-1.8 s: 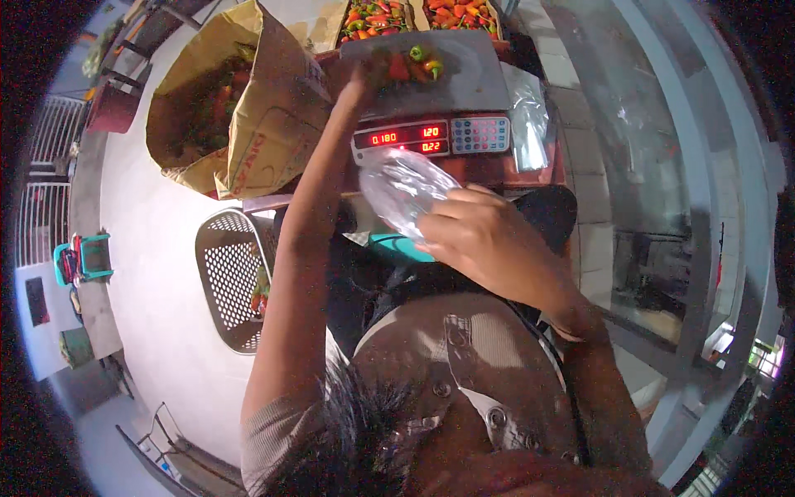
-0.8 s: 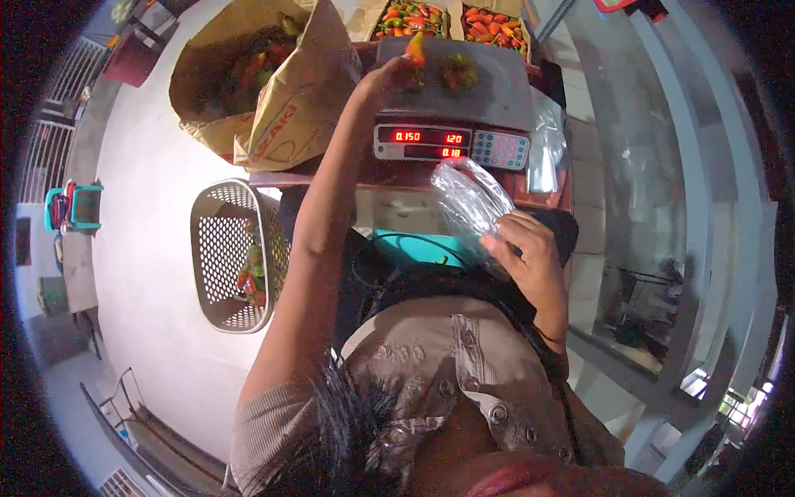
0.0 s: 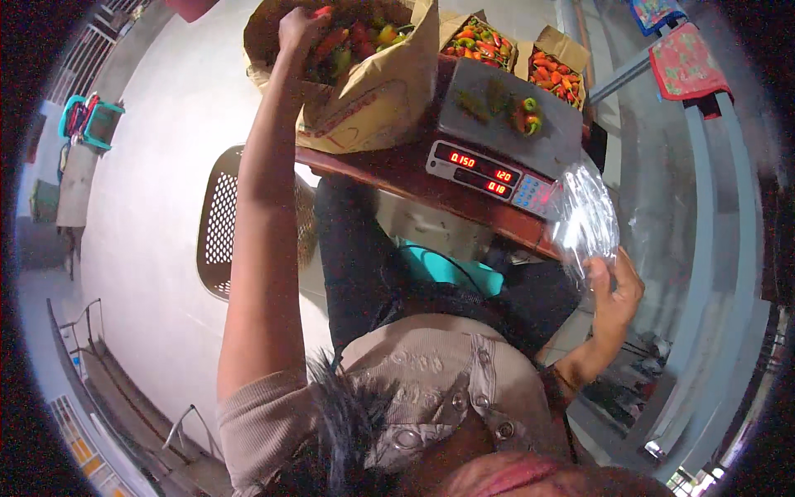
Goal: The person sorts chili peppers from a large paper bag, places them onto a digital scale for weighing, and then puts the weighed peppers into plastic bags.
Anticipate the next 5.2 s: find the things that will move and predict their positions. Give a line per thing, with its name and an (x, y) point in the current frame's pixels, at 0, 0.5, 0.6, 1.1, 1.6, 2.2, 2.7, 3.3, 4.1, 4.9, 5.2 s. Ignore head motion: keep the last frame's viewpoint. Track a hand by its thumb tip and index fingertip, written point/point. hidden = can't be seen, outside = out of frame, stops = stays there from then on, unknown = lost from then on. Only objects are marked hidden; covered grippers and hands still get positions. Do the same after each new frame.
clear plastic bag: (584, 217) (577, 211) (574, 213) (581, 222) (590, 231) (601, 246) (508, 235) (436, 222) (423, 205) (496, 221) (494, 227)
plump red pepper: hidden hidden hidden (353, 0) (504, 50) (507, 105) stops
long green pepper: (471, 106) (471, 106) (471, 106) (471, 106) (471, 106) (471, 106) (471, 106) (471, 106) hidden (555, 134) hidden
left hand: (328, 14)/(312, 13) (360, 29)/(361, 23) (361, 32)/(360, 24) outside/(361, 2) (488, 56)/(480, 40) (512, 115)/(500, 96) (504, 218)/(503, 206) (416, 213)/(424, 191) (401, 205)/(398, 179) (473, 202)/(472, 195) (470, 206)/(467, 201)
right hand: (595, 259)/(596, 255) (588, 249)/(590, 251) (586, 249)/(590, 251) (592, 255)/(592, 255) (597, 265)/(600, 268) (604, 280)/(605, 275) (513, 270)/(505, 254) (458, 252)/(453, 243) (463, 95)/(463, 85) (542, 126)/(547, 122) (527, 114)/(546, 105)

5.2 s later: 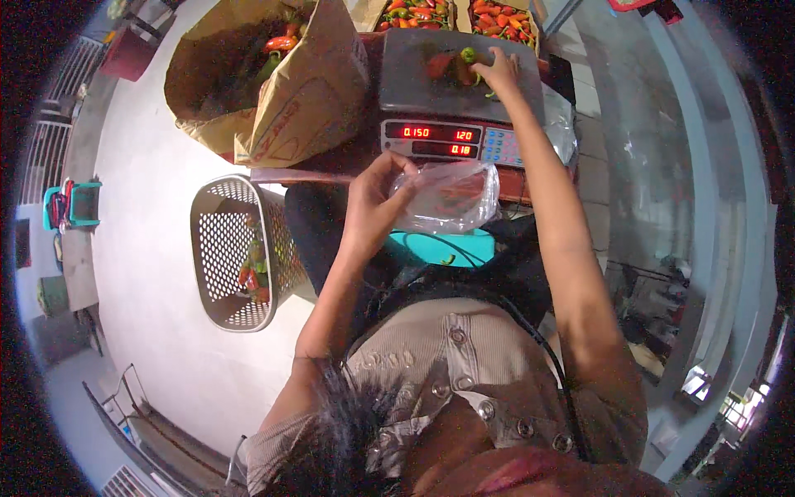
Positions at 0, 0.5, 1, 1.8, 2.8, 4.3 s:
clear plastic bag: (450, 196) (445, 194) (431, 180) (422, 178) (402, 159) (385, 183)
yellow-orange pepper with green stem: (479, 75) (481, 77) (479, 69) (456, 172) (408, 180) (384, 177)
left hand: (417, 183)/(413, 179) (415, 184)/(411, 179) (405, 168)/(397, 165) (433, 202)/(425, 189) (377, 136)/(374, 135) (345, 140)/(361, 153)
right hand: (470, 65)/(488, 50) (463, 62)/(482, 46) (473, 73)/(487, 51) (467, 153)/(439, 154) (434, 154)/(428, 147) (474, 82)/(468, 64)

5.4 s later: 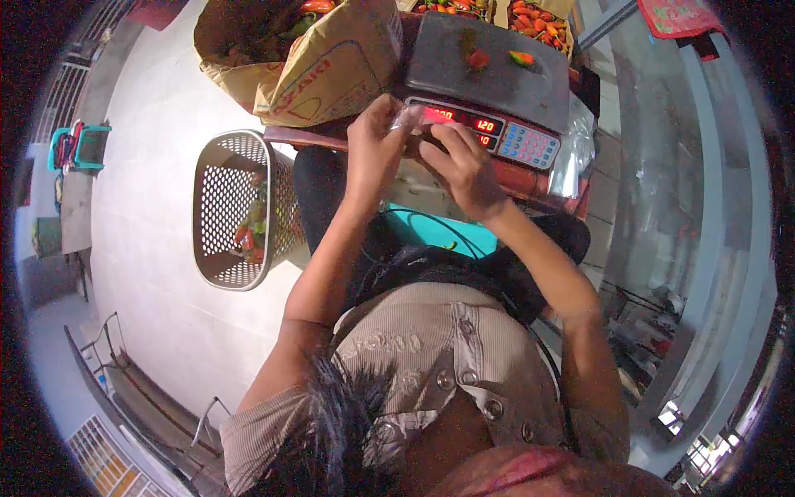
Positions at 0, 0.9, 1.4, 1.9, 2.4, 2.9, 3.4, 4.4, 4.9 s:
clear plastic bag: (407, 139) (430, 149) (405, 138) (436, 150) (454, 162) (437, 164) (416, 146) (408, 135) (413, 141)
plump red pepper: (478, 60) (478, 60) (478, 60) (478, 60) (478, 60) (478, 60) (478, 60) (447, 126) hidden
long orange-green pepper: (468, 42) (468, 42) (468, 42) (475, 40) (506, 120) hidden hidden hidden hidden
yellow-orange pepper with green stem: hidden hidden (414, 155) (419, 145) (443, 158) hidden hidden hidden hidden
left hand: (416, 112)/(412, 119) (436, 146)/(428, 142) (388, 94)/(390, 107) (411, 103)/(409, 114) (436, 106)/(436, 118) (457, 138)/(458, 148) (407, 116)/(410, 126) (391, 87)/(395, 96) (412, 97)/(410, 109)
right hand: (434, 162)/(423, 143) (420, 134)/(398, 122) (422, 136)/(416, 125) (472, 28)/(475, 23) (516, 130)/(537, 100) (426, 175)/(426, 142) (412, 144)/(412, 135) (462, 138)/(459, 115) (391, 147)/(383, 126)

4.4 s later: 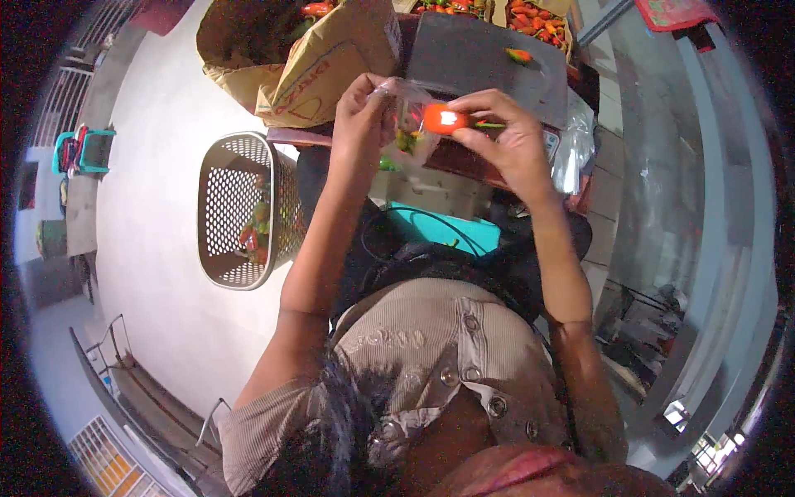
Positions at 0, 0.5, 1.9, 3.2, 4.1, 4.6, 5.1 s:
clear plastic bag: (407, 130) (412, 137) (414, 128) (405, 123) (447, 168) (451, 153) (467, 138)
small green and orange pepper: (518, 56) (518, 56) (430, 110) hidden hidden hidden hidden
left hand: (390, 84)/(395, 92) (411, 93)/(409, 106) (399, 67)/(402, 77) (400, 77)/(404, 87) (447, 150)/(453, 124) (462, 134)/(466, 61) (470, 155)/(472, 159)
right hand: (460, 133)/(456, 109) (392, 143)/(384, 123) (442, 126)/(429, 96) (405, 136)/(401, 123) (488, 123)/(491, 95) (454, 148)/(452, 97) (489, 35)/(490, 25)

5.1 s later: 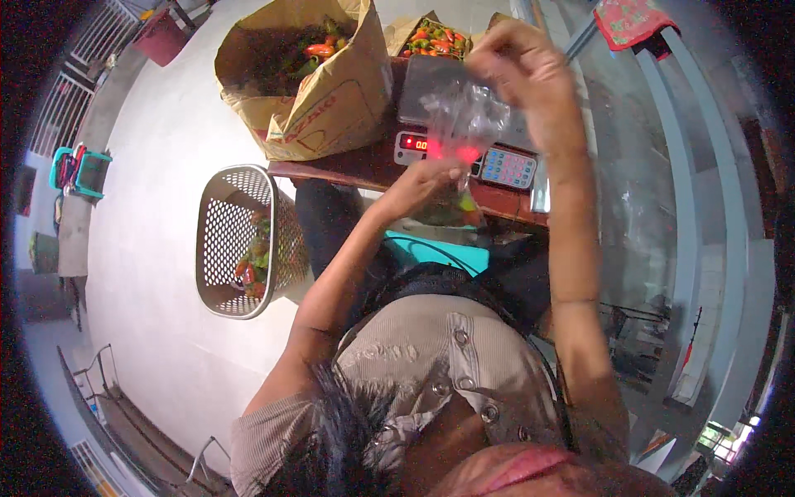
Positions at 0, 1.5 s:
clear plastic bag: (457, 155) (458, 174)
left hand: (459, 174)/(460, 180) (455, 185)/(465, 197)
right hand: (472, 68)/(472, 60) (465, 143)/(458, 118)

